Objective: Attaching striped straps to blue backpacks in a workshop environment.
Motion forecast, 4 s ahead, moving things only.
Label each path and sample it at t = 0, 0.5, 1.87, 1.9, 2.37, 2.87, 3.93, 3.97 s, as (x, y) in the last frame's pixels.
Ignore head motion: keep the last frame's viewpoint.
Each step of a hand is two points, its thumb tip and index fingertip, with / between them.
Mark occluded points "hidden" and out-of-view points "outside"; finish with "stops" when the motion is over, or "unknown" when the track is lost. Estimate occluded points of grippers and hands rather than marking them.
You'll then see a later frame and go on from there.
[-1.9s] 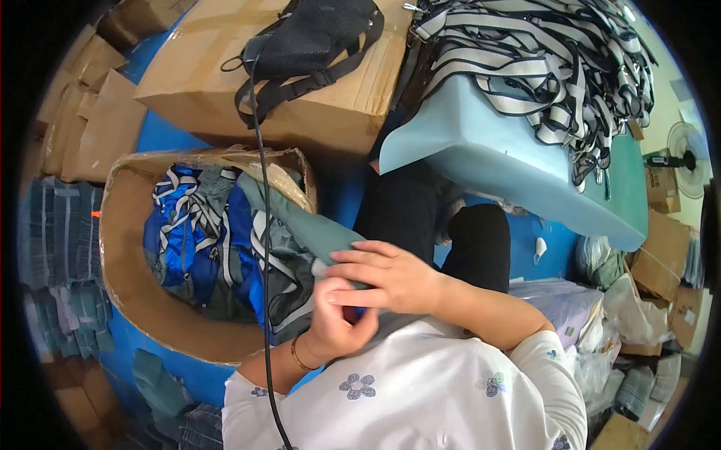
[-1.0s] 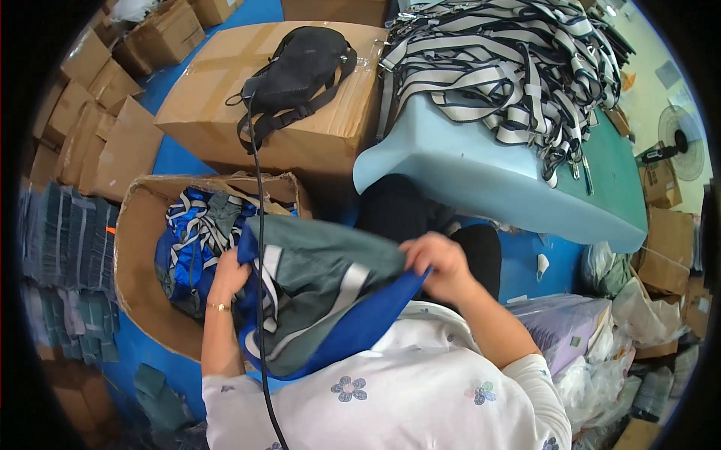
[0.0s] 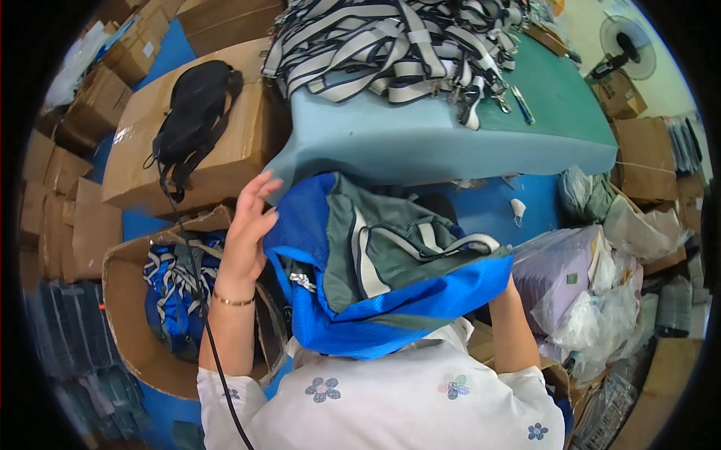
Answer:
blue and grey duffel backpack: (377, 268) (377, 221) (391, 212) (390, 211) (391, 209) (393, 236) (376, 250) (384, 246)
left hand: (271, 213)/(274, 176) (278, 221)/(265, 210) (325, 260)/(307, 249) (325, 261)/(309, 251) (351, 292)/(336, 278) (361, 291)/(354, 267) (333, 279)/(335, 261) (323, 277)/(327, 260)
right hand: (488, 243)/(472, 239) (476, 242)/(469, 225) (365, 267)/(372, 223) (357, 267)/(366, 221) (380, 261)/(388, 231) (446, 301)/(439, 292) (395, 249)/(406, 241) (424, 224)/(431, 220)

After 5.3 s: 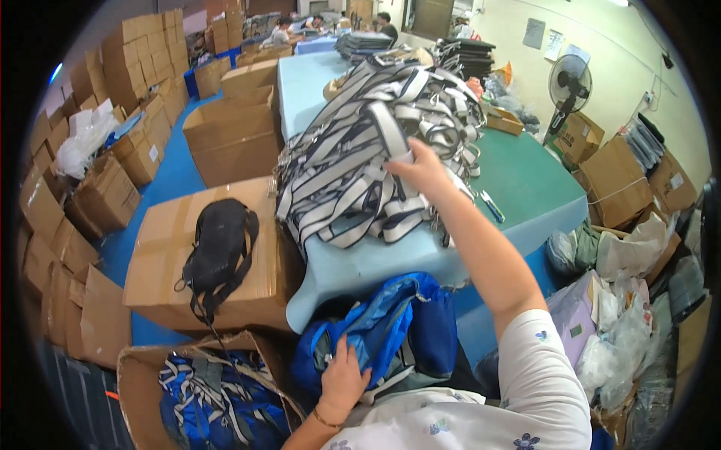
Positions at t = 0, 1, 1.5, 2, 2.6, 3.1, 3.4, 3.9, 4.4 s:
blue and grey duffel backpack: (381, 335) (378, 337) (379, 346) (373, 340) (408, 337) (396, 346) (397, 346) (405, 329) (414, 331)
grey and navy striped strap: (390, 133) (413, 397) (401, 329) (328, 347) (339, 369) (339, 361) (337, 350) (343, 352) (355, 358)
left hand: (369, 371)/(352, 348) (355, 364)/(336, 337) (311, 348)/(312, 330) (323, 357)/(328, 347) (375, 389)/(361, 389) (383, 382)/(367, 386) (369, 367)/(348, 372) (386, 384)/(389, 366) (398, 394)/(401, 389)
right hand: (383, 171)/(389, 150) (534, 400)/(522, 405) (471, 329)/(460, 318) (353, 340)/(341, 331) (406, 367)/(401, 362) (401, 333)/(396, 328) (420, 321)/(418, 318) (412, 299)/(408, 289) (347, 358)/(346, 340)

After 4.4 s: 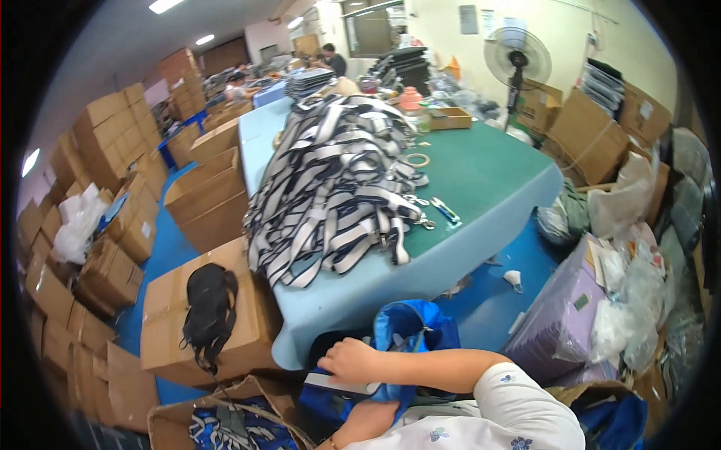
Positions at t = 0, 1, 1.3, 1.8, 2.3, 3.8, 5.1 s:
blue and grey duffel backpack: (394, 351) (380, 366) (378, 362) (371, 367) (376, 358) stops
grey and navy striped strap: (341, 385) (332, 388) (358, 370) (330, 369) (358, 389) (357, 348) (366, 347)
left hand: (391, 412)/(395, 407) (373, 398)/(355, 374) (371, 399)/(355, 377) (363, 397)/(349, 378) (347, 381)/(338, 368) (328, 384)/(328, 373) (345, 386)/(335, 369)
right hand: (333, 386)/(331, 370) (396, 402)/(390, 401) (364, 399)/(367, 383) (344, 348)/(347, 343) (348, 385)/(341, 373) (356, 393)/(355, 384) (360, 380)/(352, 369)

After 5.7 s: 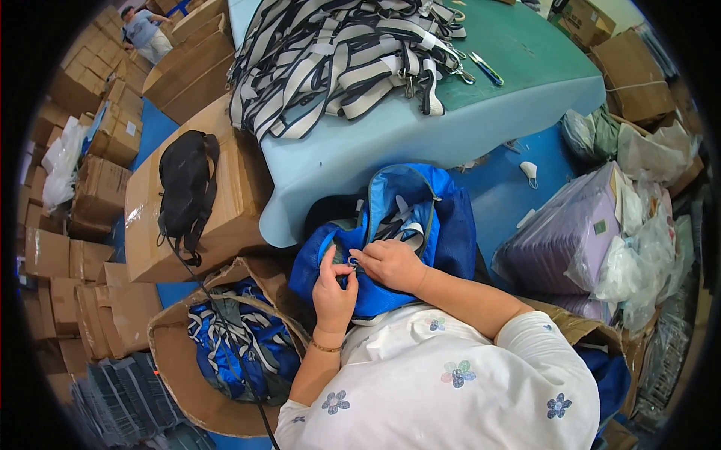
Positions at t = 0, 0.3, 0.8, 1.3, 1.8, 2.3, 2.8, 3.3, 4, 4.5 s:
blue and grey duffel backpack: (389, 236) (391, 236) (394, 237) (355, 248) (360, 248) (361, 249) (366, 251) (356, 252) (362, 246) (405, 266)
grey and navy striped strap: (400, 228) (404, 229) (407, 227) (331, 253) (331, 253) (331, 253) (331, 253) (331, 253) hidden hidden
left hand: (352, 273)/(334, 248) (355, 274)/(337, 247) (346, 273)/(339, 252) (244, 277)/(228, 270) (395, 275)/(393, 257) (405, 270)/(406, 237) (393, 265)/(395, 231) (366, 238)/(377, 224) (253, 264)/(273, 245) (252, 261)/(254, 238)
right hand: (366, 268)/(354, 252) (369, 272)/(357, 255) (373, 274)/(363, 248) (435, 235)/(442, 230) (416, 246)/(414, 209) (420, 247)/(418, 237) (411, 237)/(416, 229) (391, 257)/(385, 220) (429, 231)/(416, 194) (435, 258)/(449, 240)

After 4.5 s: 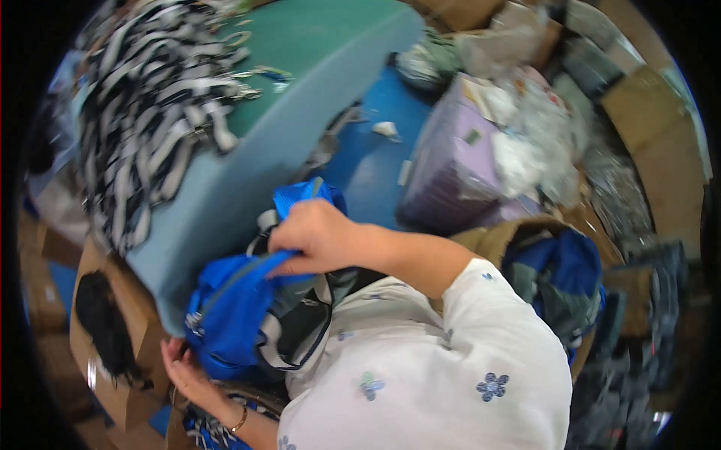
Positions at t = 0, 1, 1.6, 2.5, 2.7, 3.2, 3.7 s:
blue and grey duffel backpack: (265, 298) (546, 281) (529, 266) hidden hidden hidden hidden
blue and grey duffel backpack: hidden hidden hidden (283, 414) (278, 412) (240, 415) (215, 347)
left hand: (172, 360)/(165, 339) (232, 306)/(229, 290) (247, 330)/(236, 316) (292, 411)/(284, 415) (291, 416)/(291, 419) (281, 399)/(274, 408) (208, 368)/(191, 366)
right hand: (280, 277)/(283, 254) (584, 285)/(583, 285) (524, 231)/(521, 221) (368, 222)/(360, 223) (364, 239)/(357, 238) (245, 359)/(239, 345) (252, 280)/(228, 274)

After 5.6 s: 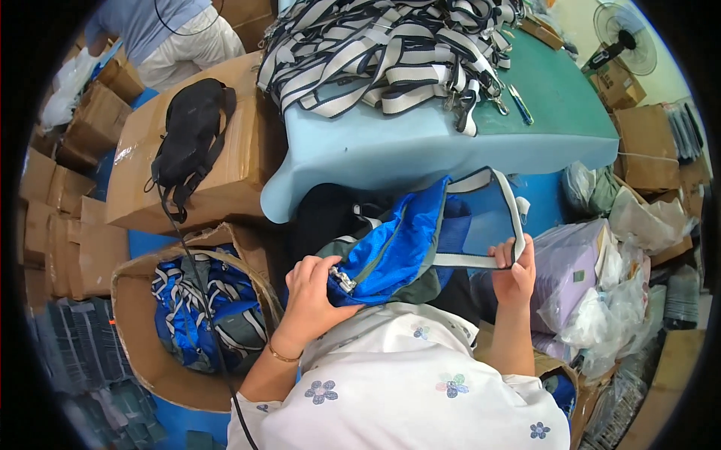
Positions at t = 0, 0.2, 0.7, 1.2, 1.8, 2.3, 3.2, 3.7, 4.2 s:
blue and grey duffel backpack: (394, 253) (398, 246) (414, 238) (410, 256) (392, 245) (384, 243) (374, 238) (380, 242) (379, 247)
left hand: (360, 305)/(342, 260) (353, 289)/(341, 252) (361, 299)/(343, 298) (333, 306)/(327, 290) (381, 293)/(378, 267) (379, 283)/(375, 264) (376, 288)/(375, 265) (382, 284)/(381, 272) (395, 284)/(394, 264)
right hand: (508, 263)/(516, 236) (475, 277)/(488, 254) (361, 304)/(358, 290) (482, 189)/(478, 194) (463, 219)/(467, 224) (448, 146)/(449, 117) outside outside unknown

